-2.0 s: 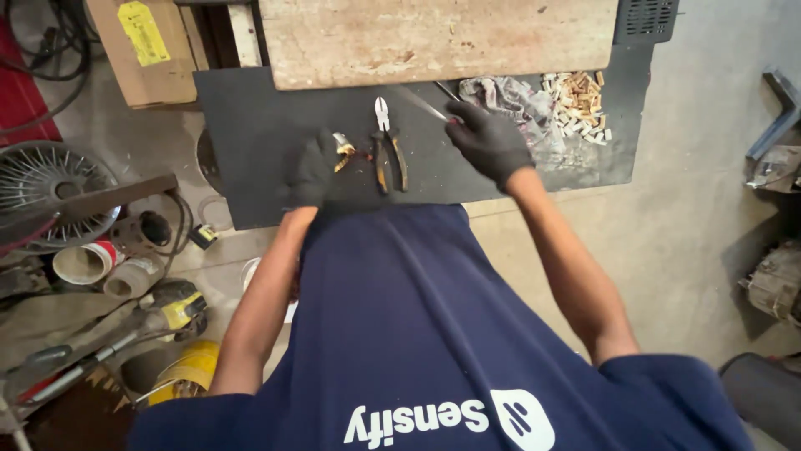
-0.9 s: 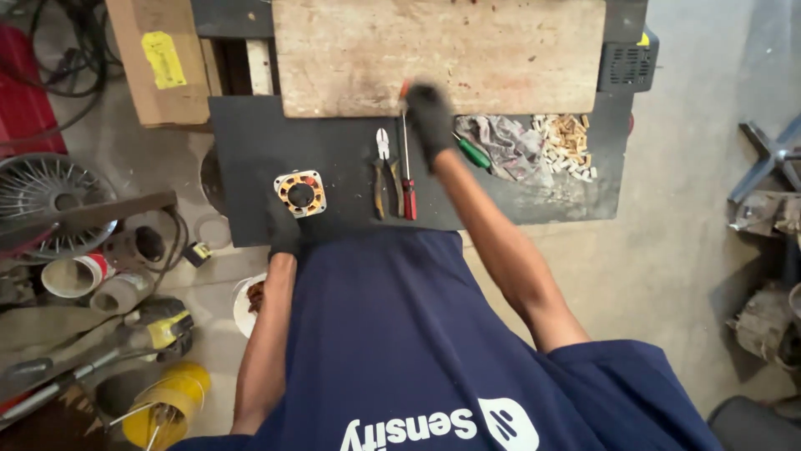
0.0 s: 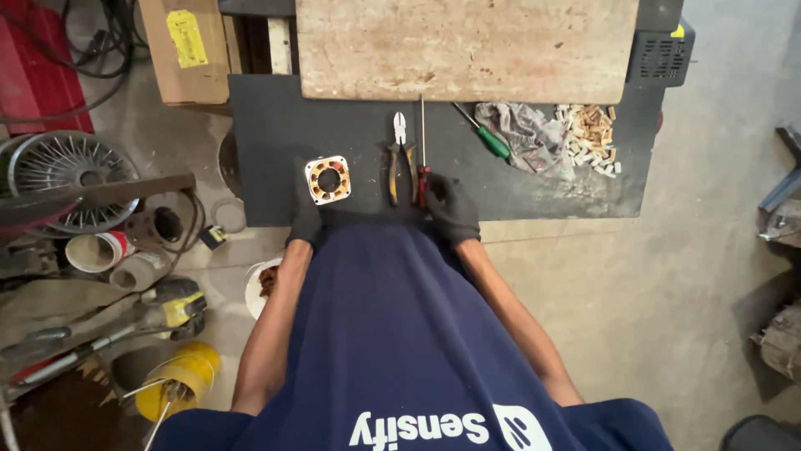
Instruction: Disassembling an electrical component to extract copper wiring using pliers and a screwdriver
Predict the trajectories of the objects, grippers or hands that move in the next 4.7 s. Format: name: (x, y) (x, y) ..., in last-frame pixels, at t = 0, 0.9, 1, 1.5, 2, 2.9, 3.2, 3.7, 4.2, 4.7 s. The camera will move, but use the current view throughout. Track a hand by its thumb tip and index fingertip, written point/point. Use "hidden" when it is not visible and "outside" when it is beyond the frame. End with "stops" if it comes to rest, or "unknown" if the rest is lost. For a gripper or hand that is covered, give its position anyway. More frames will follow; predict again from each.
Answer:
square motor stator with copper windings: (328, 180) (315, 185) (318, 180) (323, 181) (316, 182) (321, 179) (321, 177) (319, 176) (314, 182) (272, 213)
pliers with black and yellow handles: (402, 155) (416, 148) (446, 150) (489, 170) stops
long red-handled screwdriver: (423, 160) (436, 115) (436, 115) (436, 115) (490, 130) (570, 80) stops
dirty gray rag: (523, 135) (523, 135) (523, 135) (523, 135) (523, 135) (514, 132) (531, 127) (516, 129) (456, 168) (424, 151)
left hand: (312, 162)/(323, 162) (288, 167)/(305, 171) (292, 162)/(309, 169) (293, 169)/(315, 164) (292, 161)/(313, 167) (292, 163)/(317, 159) (295, 166)/(320, 162) (289, 164)/(315, 159) (284, 161)/(307, 163) (239, 202)/(253, 196)
right hand: (425, 191)/(430, 176) (412, 157)/(426, 152) (428, 169)/(450, 156) (473, 176)/(499, 159) (476, 144)/(484, 136) (521, 157)/(543, 154) (553, 137)/(562, 138) (548, 146)/(557, 138) (469, 178)/(490, 180) (414, 158)/(424, 132)

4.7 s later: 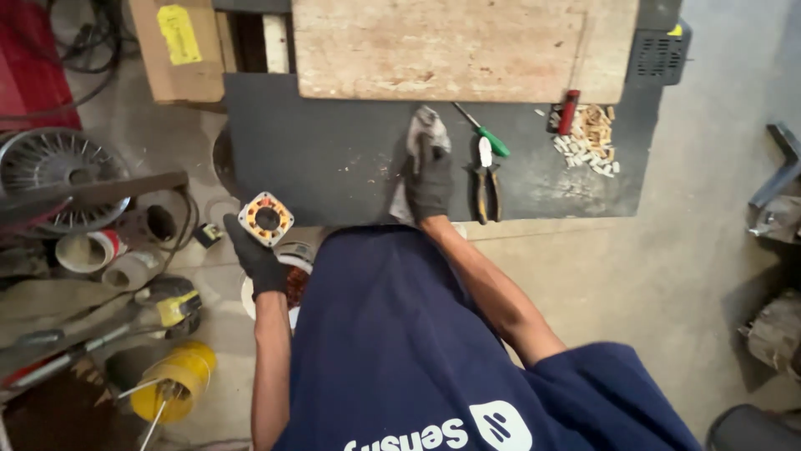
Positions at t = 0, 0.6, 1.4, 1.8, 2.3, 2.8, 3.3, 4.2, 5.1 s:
square motor stator with copper windings: (267, 219) (220, 306) (192, 246) (195, 273) (213, 270) (213, 295) (227, 315) (210, 290) (234, 232)
dirty gray rag: (421, 153) (257, 161) (170, 210) (410, 127) (183, 153) (239, 189) (252, 76) (361, 196) (416, 135)
left hand: (232, 208)/(246, 202) (179, 306)/(201, 292) (133, 267)/(158, 240) (151, 289)/(158, 268) (166, 293)/(176, 274) (170, 303)/(183, 297) (191, 333)/(202, 310) (158, 294)/(182, 285) (190, 229)/(209, 220)
right hand: (411, 160)/(420, 134) (277, 158)/(278, 136) (197, 220)/(179, 204) (415, 145)/(402, 130) (188, 146)/(164, 132) (224, 179)/(226, 189) (258, 96)/(253, 73) (357, 213)/(351, 200) (414, 148)/(421, 127)

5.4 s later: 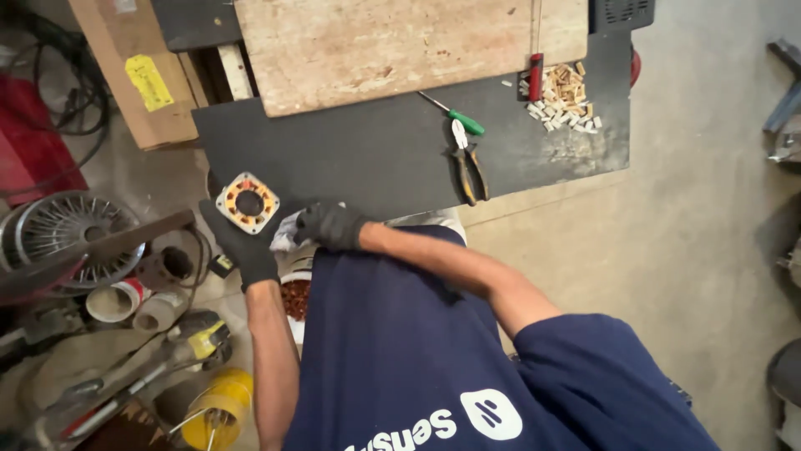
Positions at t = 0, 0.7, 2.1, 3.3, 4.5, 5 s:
square motor stator with copper windings: (248, 203) (276, 204) (336, 174) stops
long red-handled screwdriver: (537, 51) hidden (581, 35) (395, 192) (392, 186) (394, 184)
dirty gray rag: (294, 231) (489, 52) (487, 37) stops
left hand: (200, 194)/(220, 178) (240, 199)/(251, 184) (317, 161)/(320, 172) (345, 191)/(334, 139) stops
right hand: (302, 226)/(297, 225) (501, 37)/(517, 10) (566, 57)/(576, 46) (410, 218)/(409, 199) (412, 209)/(397, 185) (410, 203)/(406, 184)

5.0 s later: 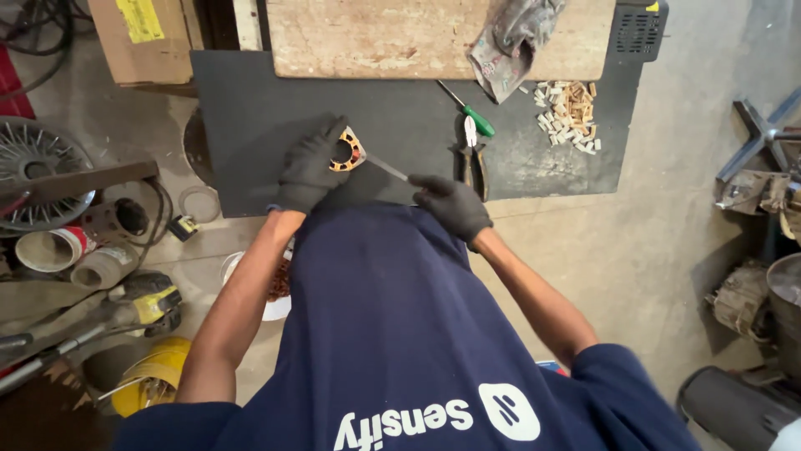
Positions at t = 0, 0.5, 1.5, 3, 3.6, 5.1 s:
square motor stator with copper windings: (343, 150) (355, 136) (362, 149) (373, 151) (371, 151) (385, 151)
long red-handled screwdriver: (403, 177) (447, 158) (412, 137) (419, 135) (419, 136) (607, 63)
left hand: (349, 177)/(346, 116) (363, 119)/(346, 93) (371, 141)/(342, 128) (371, 164)/(349, 140) (370, 165)/(348, 139) (311, 76)/(270, 48)
right hand: (416, 198)/(414, 178) (448, 177)/(453, 156) (420, 144)/(413, 128) (416, 153)/(422, 143) (414, 153)/(422, 147) (586, 63)/(601, 63)

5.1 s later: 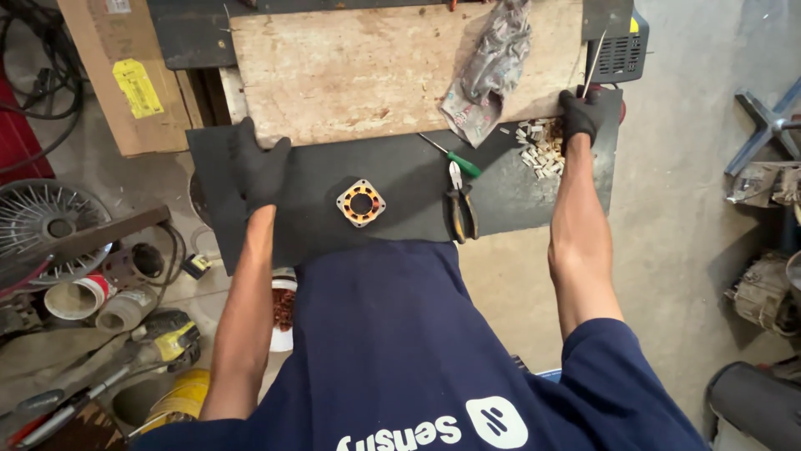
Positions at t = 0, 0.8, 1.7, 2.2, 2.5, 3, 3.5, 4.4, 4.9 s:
pliers with black and yellow handles: (459, 200) (459, 200) (459, 200) (463, 192) (463, 195) (437, 211) (400, 236) (396, 229) (396, 229)
long red-handled screwdriver: (587, 85) (607, 86) (386, 101) (385, 107) stops
worn wooden board: (407, 70) (410, 70) (405, 87) stops
left hand: (289, 138)/(247, 117) (290, 145)/(244, 118) (350, 206)/(329, 182) (377, 219)/(356, 186) (376, 221)/(357, 180) (366, 205)/(352, 197) (355, 230)/(351, 190) (347, 230)/(351, 189) (350, 222)/(355, 189)
right hand: (566, 87)/(582, 85) (574, 84)/(590, 79) (405, 117)/(411, 92) (446, 209)/(468, 192) (452, 222)/(479, 197) (439, 229)/(448, 218) (408, 260)/(407, 240) (399, 251)/(396, 227) (406, 251)/(396, 242)

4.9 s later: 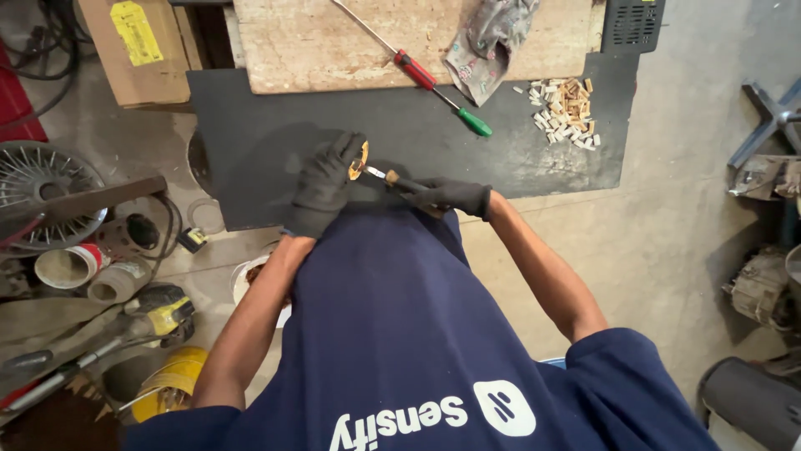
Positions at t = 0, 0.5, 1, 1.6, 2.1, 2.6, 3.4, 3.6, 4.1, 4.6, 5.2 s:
left hand: (351, 177)/(357, 141) (349, 166)/(354, 139) (345, 162)/(352, 130) (349, 166)/(356, 139) (353, 169)/(358, 140) (363, 185)/(359, 136) (363, 183)/(364, 137) (348, 169)/(367, 137) (348, 155)/(370, 137) (346, 154)/(391, 142) (347, 167)/(354, 122)
right hand: (408, 199)/(398, 194) (413, 195)/(402, 187) (411, 196)/(400, 186) (406, 193)/(399, 193) (410, 193)/(402, 192) (406, 197)/(404, 185) (414, 202)/(422, 207) (412, 204)/(417, 209) (401, 208)/(411, 202) (402, 210)/(409, 207) (397, 209)/(401, 214)

